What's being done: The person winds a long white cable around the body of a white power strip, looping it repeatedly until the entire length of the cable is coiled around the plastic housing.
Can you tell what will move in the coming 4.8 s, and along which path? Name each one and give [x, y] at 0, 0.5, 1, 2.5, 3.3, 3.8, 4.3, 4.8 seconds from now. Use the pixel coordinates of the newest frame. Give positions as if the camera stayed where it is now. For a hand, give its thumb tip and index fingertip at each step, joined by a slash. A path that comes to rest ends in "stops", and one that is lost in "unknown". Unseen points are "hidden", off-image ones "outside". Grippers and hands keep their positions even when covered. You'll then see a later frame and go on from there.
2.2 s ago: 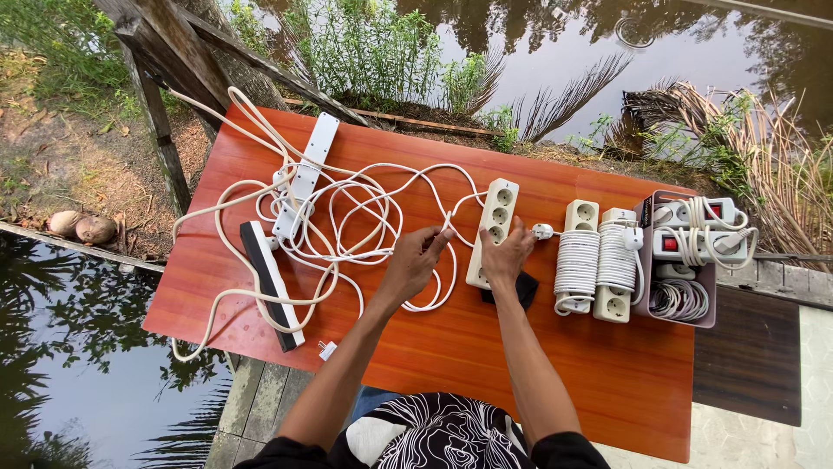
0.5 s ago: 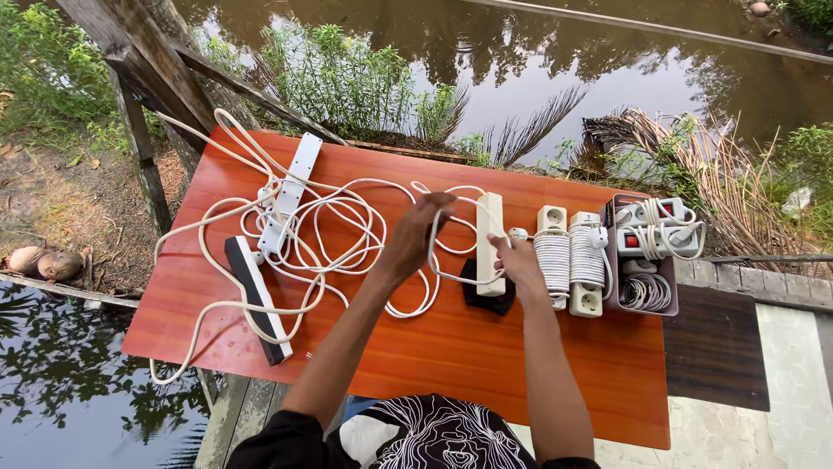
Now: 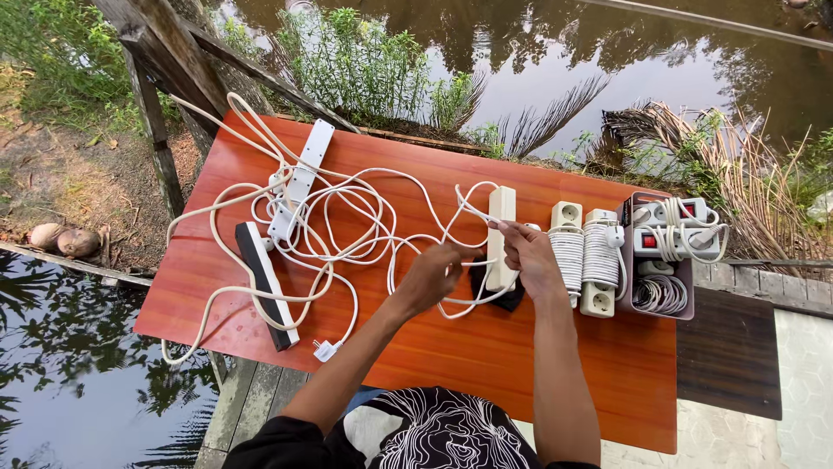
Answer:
long white cable: [414, 241] [431, 225] [462, 243] [516, 225] [467, 235] [576, 199] [458, 236] [568, 188]
left hand: [461, 266]/[475, 256] [451, 162]/[455, 180] [467, 198]/[480, 182] [399, 248]/[397, 252] [418, 209]/[414, 158] [393, 200]/[385, 203] [466, 163]/[465, 181] [423, 236]/[433, 213]
right hand: [504, 226]/[491, 229] [550, 222]/[538, 213] [519, 211]/[502, 232] [587, 172]/[573, 205] [498, 204]/[489, 219] [628, 179]/[611, 196] [446, 225]/[460, 202] [581, 188]/[580, 193]

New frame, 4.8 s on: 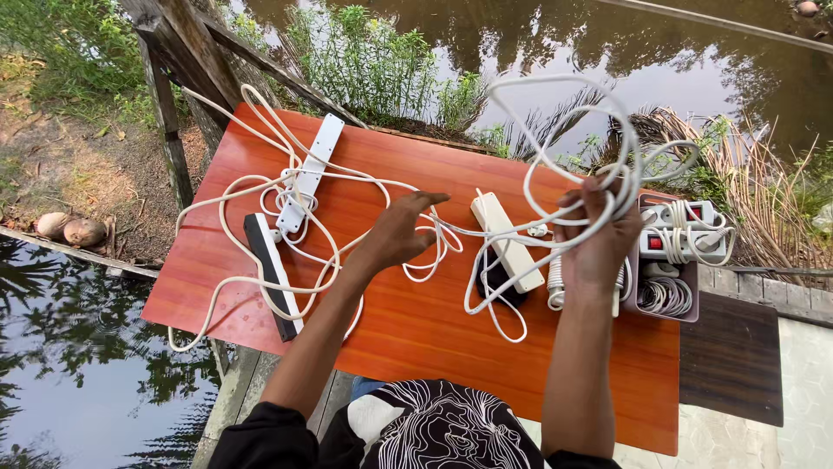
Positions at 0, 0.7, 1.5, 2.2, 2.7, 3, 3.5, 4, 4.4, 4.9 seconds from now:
long white cable: [579, 182] [675, 185] [498, 232] [690, 206] [494, 214] [444, 209] [443, 225] [483, 253] [498, 276] [509, 265]
left hand: [433, 227]/[444, 205] [428, 279]/[429, 269] [464, 111]/[476, 112] [429, 227]/[424, 198] [433, 161]/[425, 166] [426, 169]/[426, 163] [421, 176]/[426, 171] [442, 205]/[450, 192] [402, 214]/[408, 203] [447, 195]/[451, 203]
right hand: [593, 182]/[592, 187] [730, 175]/[722, 187] [531, 209]/[510, 210] [777, 191]/[756, 198] [495, 189]/[500, 190] [448, 209]/[452, 196] [449, 213]/[454, 199] [444, 209]/[435, 211] [505, 208]/[490, 218] [514, 207]/[500, 220]

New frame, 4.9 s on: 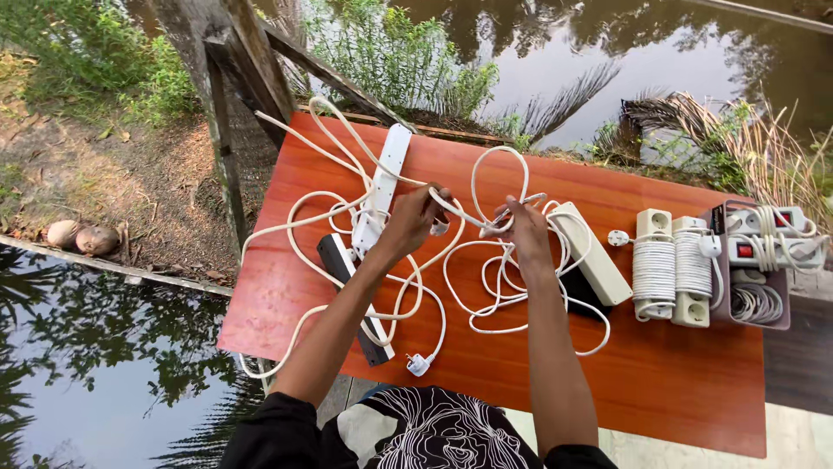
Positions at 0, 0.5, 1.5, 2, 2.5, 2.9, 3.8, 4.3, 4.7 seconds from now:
cream five-socket power strip: [590, 253] [527, 205] [549, 209] [549, 209] [549, 209] [549, 209] [549, 209] [547, 211] [534, 215]
long white cable: [510, 261] [464, 225] [466, 217] [443, 204] [440, 205] [440, 199] [442, 213] stops
black cloth: [582, 292] [582, 292] [582, 292] [582, 292] [495, 248] [496, 255] [594, 255] [570, 297] [570, 297]
left hand: [442, 193]/[446, 200] [440, 228]/[444, 241] [440, 239]/[441, 233] [453, 237]/[444, 247] [447, 232]/[432, 236] [441, 220]/[430, 222] [454, 229]/[432, 218] [499, 242]/[500, 226] [483, 238]/[500, 221]
right hand: [513, 199]/[498, 213] [544, 219]/[533, 223] [450, 250]/[462, 246] [440, 265]/[454, 264] [488, 268]/[492, 252] [499, 265]/[497, 261] [587, 267]/[590, 263] [523, 259]/[533, 248] [502, 265]/[527, 241]

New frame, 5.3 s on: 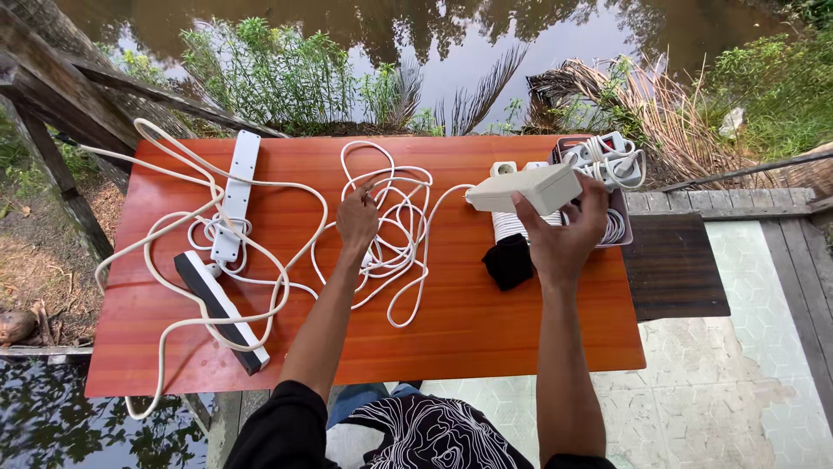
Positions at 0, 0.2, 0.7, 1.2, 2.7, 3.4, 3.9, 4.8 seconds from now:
cream five-socket power strip: [523, 190] [508, 194] [355, 237] [280, 266] [348, 402] outside [354, 399] [318, 360]
long white cable: [394, 228] [396, 239] [387, 279] [387, 279] [436, 254] [427, 267] [426, 248] [372, 299]
left hand: [367, 196]/[371, 181] [404, 204]/[385, 174] [434, 213]/[438, 192] [374, 206]/[370, 187] [420, 220]/[393, 201] [397, 226]/[386, 210] [386, 194]/[374, 170] [368, 190]/[354, 171]
right hand: [514, 197]/[556, 175] [497, 192]/[558, 148] [387, 214]/[419, 149] [472, 202]/[470, 176] [464, 215]/[461, 202] [452, 242]/[454, 209] [460, 243]/[441, 225] [436, 223]/[432, 223]

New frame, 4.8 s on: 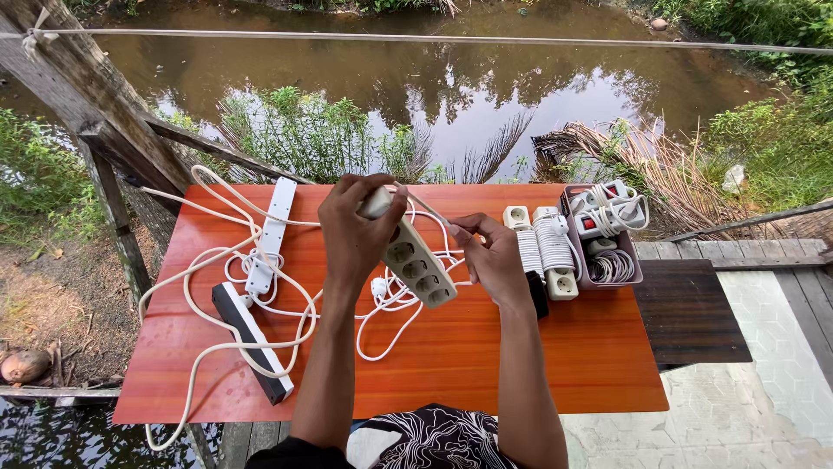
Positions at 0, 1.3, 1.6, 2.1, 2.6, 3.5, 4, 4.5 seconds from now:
cream five-socket power strip: [409, 250] [456, 201] [452, 200] [431, 163] [461, 225] [424, 296] [434, 285] [432, 280]
long white cable: [401, 289] [412, 272] [408, 272] [396, 265] [401, 285] [389, 297] stops
left hand: [403, 192]/[391, 178] [394, 195]/[392, 197] [388, 203]/[385, 206] [343, 184]/[353, 191] [358, 196]/[375, 207] [393, 211]/[403, 217] [382, 218]/[395, 222] [380, 218]/[390, 224]
right hand: [455, 226]/[451, 228] [452, 230]/[437, 218] [433, 239]/[417, 225] [414, 255]/[408, 270] [424, 259]/[419, 261] [422, 209]/[445, 211] [424, 204]/[445, 208] [427, 213]/[445, 214]

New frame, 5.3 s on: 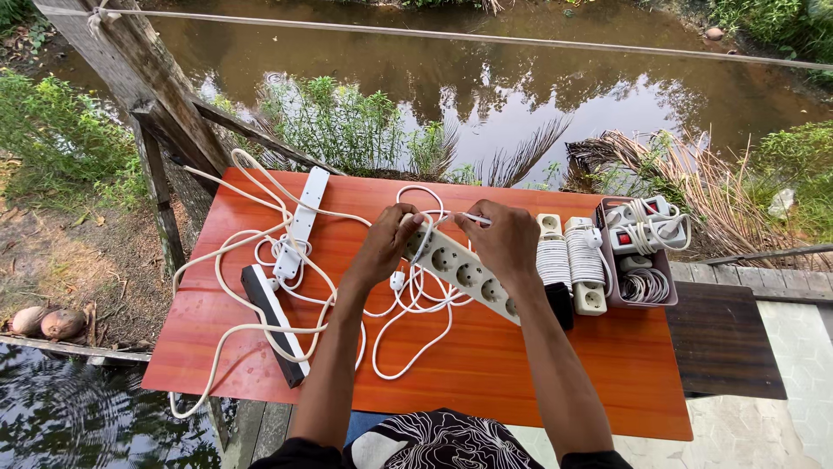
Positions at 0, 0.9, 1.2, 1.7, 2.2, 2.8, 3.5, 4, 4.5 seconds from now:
cream five-socket power strip: [466, 272] [410, 199] [445, 195] [478, 212] [490, 239] [482, 270] [451, 252] [447, 315] [439, 292]
long white cable: [419, 289] [423, 281] [416, 284] [424, 290] [430, 292] [427, 301] [428, 303] [446, 270] [420, 255]
left hand: [416, 216]/[416, 220] [388, 172]/[368, 168] [369, 169]/[371, 173] [381, 189]/[404, 206] [394, 198]/[421, 208] [434, 225]/[417, 219] [382, 211]/[397, 219] [425, 247]/[416, 237] [408, 223]/[391, 227]
right hand: [454, 218]/[469, 221] [449, 233]/[445, 219] [420, 260]/[413, 236] [429, 260]/[417, 249] [445, 255]/[441, 246] [470, 264]/[471, 250] [472, 270]/[476, 257] [459, 244]/[482, 250] [454, 260]/[444, 255]

